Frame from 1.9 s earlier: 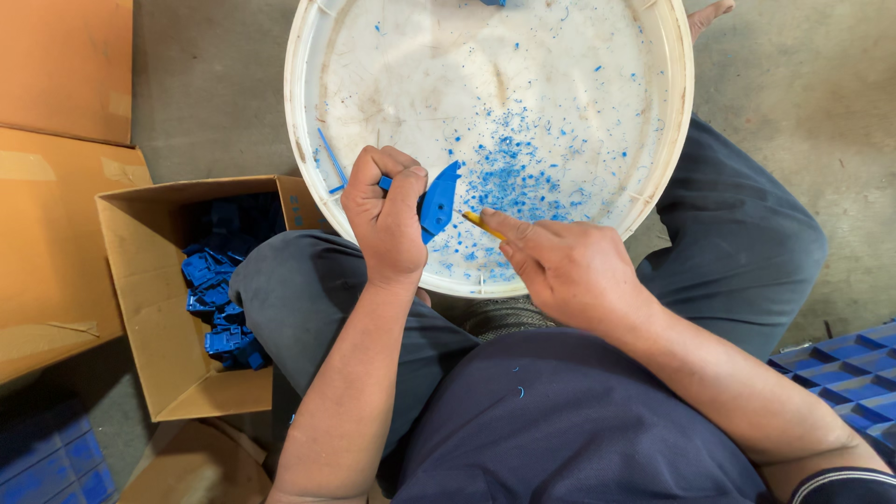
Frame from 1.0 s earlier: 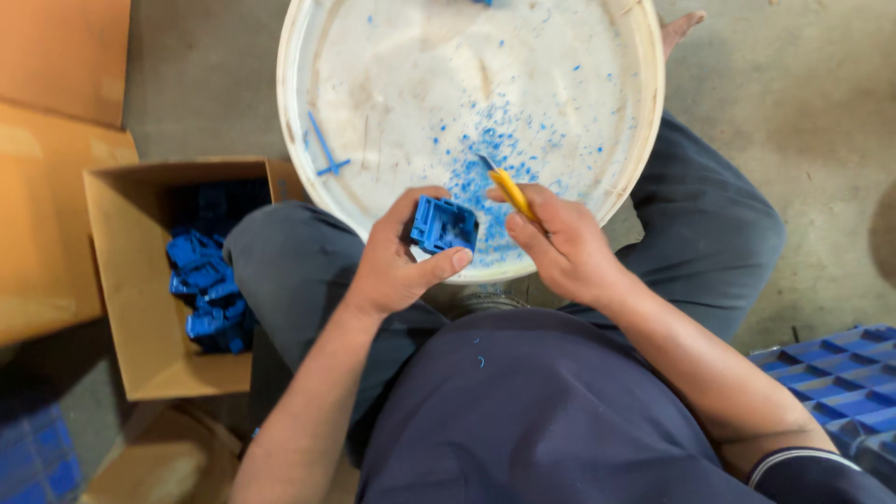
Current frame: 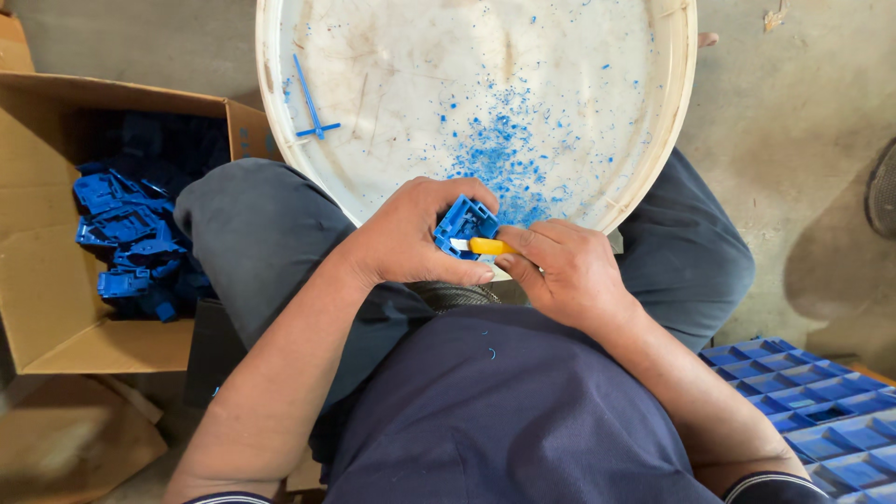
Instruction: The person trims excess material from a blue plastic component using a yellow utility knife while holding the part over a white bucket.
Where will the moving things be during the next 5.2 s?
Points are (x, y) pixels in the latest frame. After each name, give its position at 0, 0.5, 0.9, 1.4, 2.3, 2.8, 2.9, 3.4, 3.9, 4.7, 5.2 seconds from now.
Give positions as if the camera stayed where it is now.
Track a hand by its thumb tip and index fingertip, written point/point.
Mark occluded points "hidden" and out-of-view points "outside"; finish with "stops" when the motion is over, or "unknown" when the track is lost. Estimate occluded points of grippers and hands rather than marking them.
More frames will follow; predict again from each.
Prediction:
yellow utility knife: (489, 246) (493, 229) (495, 230) (498, 218) (511, 228) (507, 229) (507, 229) (505, 229) (503, 232) (512, 221) (509, 221)
left hand: (483, 278)/(489, 220) (505, 249)/(489, 201) (504, 253)/(492, 204) (520, 240)/(494, 189) (507, 248)/(495, 198) (508, 250)/(498, 199) (508, 249)/(498, 198) (505, 250)/(497, 200) (501, 255)/(496, 204) (494, 223)/(489, 178) (495, 232)/(500, 191)
right hand: (503, 260)/(501, 235) (511, 245)/(505, 215) (509, 246)/(506, 220) (515, 236)/(512, 208) (519, 240)/(517, 223) (516, 240)/(514, 220) (516, 242)/(513, 222) (513, 242)/(513, 221) (513, 244)/(513, 226) (523, 228)/(516, 219) (516, 228)/(516, 224)

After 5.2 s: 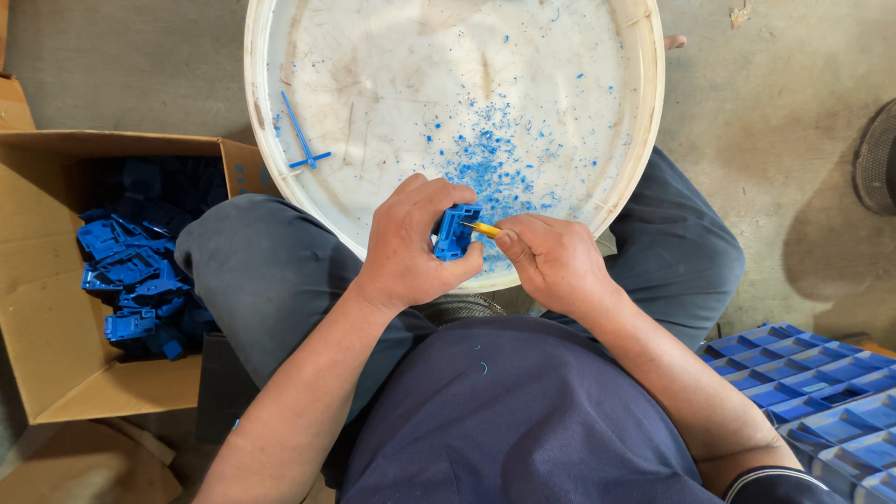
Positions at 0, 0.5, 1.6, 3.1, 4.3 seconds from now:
left hand: (474, 242)/(473, 201) (484, 247)/(464, 202) (503, 247)/(469, 193) (497, 245)/(468, 200) (495, 245)/(467, 202)
right hand: (496, 235)/(497, 232) (494, 237)/(485, 206) (495, 233)/(495, 238) (499, 241)/(491, 211) (497, 242)/(489, 214)

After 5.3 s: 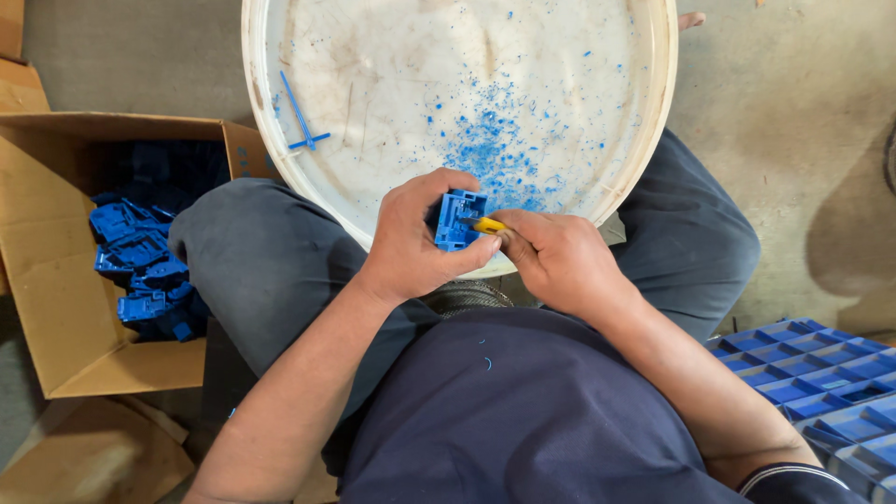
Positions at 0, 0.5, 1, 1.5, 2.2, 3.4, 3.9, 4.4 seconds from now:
yellow utility knife: (490, 225) (486, 237) (489, 241) stops
left hand: (494, 241)/(476, 195) (484, 252)/(482, 207) (483, 257)/(479, 209) (485, 262)/(482, 212) (485, 269)/(484, 217) (489, 269)/(492, 220) stops
right hand: (501, 239)/(492, 219) (494, 248)/(488, 235) (499, 253)/(494, 231) (501, 252)/(499, 229) (504, 252)/(500, 225) stops

